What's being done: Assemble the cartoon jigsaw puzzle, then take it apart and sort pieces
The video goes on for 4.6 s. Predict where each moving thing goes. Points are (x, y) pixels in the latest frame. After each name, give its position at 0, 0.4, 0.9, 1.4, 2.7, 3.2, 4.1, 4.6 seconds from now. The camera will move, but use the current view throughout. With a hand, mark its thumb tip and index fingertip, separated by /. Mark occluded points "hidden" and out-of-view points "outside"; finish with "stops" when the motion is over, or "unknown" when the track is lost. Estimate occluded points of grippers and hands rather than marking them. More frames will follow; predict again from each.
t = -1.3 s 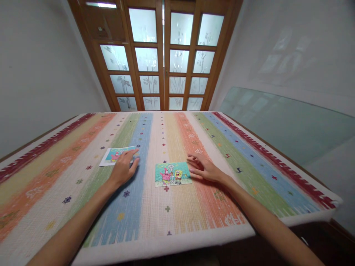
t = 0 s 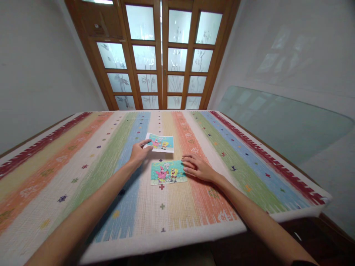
cartoon reference picture sheet: (160, 143) (165, 149) stops
left hand: (152, 147)/(151, 141) (159, 153)/(158, 147) (156, 156)/(160, 154) (153, 159)/(154, 155) (152, 175)/(155, 163) (156, 184)/(159, 165) stops
right hand: (184, 170)/(180, 163) (182, 171)/(177, 159) (180, 173)/(177, 157) (182, 172)/(178, 157) (184, 174)/(180, 159) (182, 183)/(176, 163) (184, 183)/(177, 166) (185, 181)/(179, 165)

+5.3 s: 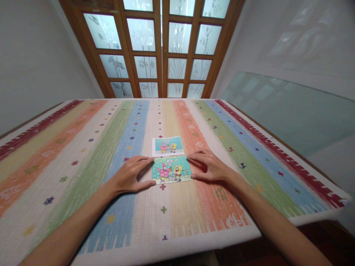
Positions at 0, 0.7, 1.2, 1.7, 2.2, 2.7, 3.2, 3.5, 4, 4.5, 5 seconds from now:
left hand: (153, 182)/(156, 160) (152, 181)/(156, 159) (152, 180)/(156, 159) (153, 181)/(155, 159) (153, 183)/(155, 158) (153, 183)/(155, 159) (153, 179)/(156, 161) (153, 177)/(156, 169) (153, 177)/(155, 169) (154, 177)/(157, 169) (154, 176)/(158, 165)
right hand: (192, 178)/(185, 159) (191, 180)/(184, 159) (191, 180)/(184, 159) (191, 181)/(184, 160) (190, 182)/(183, 161) (191, 182)/(183, 161) (190, 181)/(183, 161) (189, 180)/(182, 163) stops

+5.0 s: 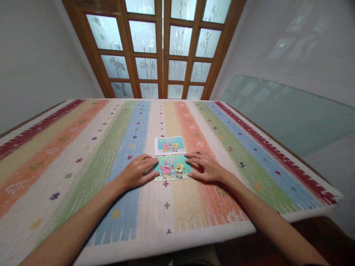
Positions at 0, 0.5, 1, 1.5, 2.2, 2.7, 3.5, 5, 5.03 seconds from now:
cartoon jigsaw puzzle: (172, 168) (172, 168) (175, 169) (208, 162) (203, 143) stops
left hand: (157, 173)/(161, 163) (154, 166)/(158, 159) stops
right hand: (189, 176)/(183, 163) (177, 177)/(171, 161) (168, 197)/(164, 174) (205, 181)/(197, 164) (201, 154)/(193, 144) (201, 152)/(193, 141) (182, 187)/(172, 169) stops

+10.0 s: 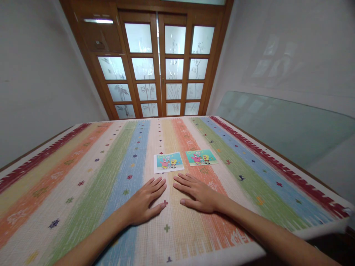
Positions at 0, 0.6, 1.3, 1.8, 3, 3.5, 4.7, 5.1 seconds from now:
left hand: (164, 207)/(170, 186) (165, 207)/(170, 186) (165, 207)/(170, 186) (165, 206)/(170, 186) (165, 207)/(169, 187) (165, 207)/(169, 187) (148, 166)/(149, 160) (149, 152)/(148, 146)
right hand: (181, 205)/(172, 186) (181, 205)/(172, 186) (181, 205)/(172, 186) (181, 205)/(172, 186) (181, 205)/(172, 187) (181, 205)/(173, 187) (184, 170)/(178, 164) unknown

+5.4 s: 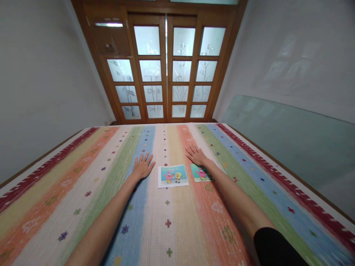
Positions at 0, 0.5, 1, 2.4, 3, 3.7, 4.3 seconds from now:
cartoon reference picture sheet: (173, 176) (173, 176) (172, 176) (104, 186) stops
cartoon jigsaw puzzle: (205, 172) (205, 172) hidden (169, 186) (171, 187) (171, 185) (174, 181)
left hand: (154, 163)/(152, 156) (152, 162)/(153, 158) (181, 189)/(182, 179) (175, 197)/(170, 172) (175, 199)/(171, 179) (173, 192)/(168, 183) (166, 177)/(169, 173)

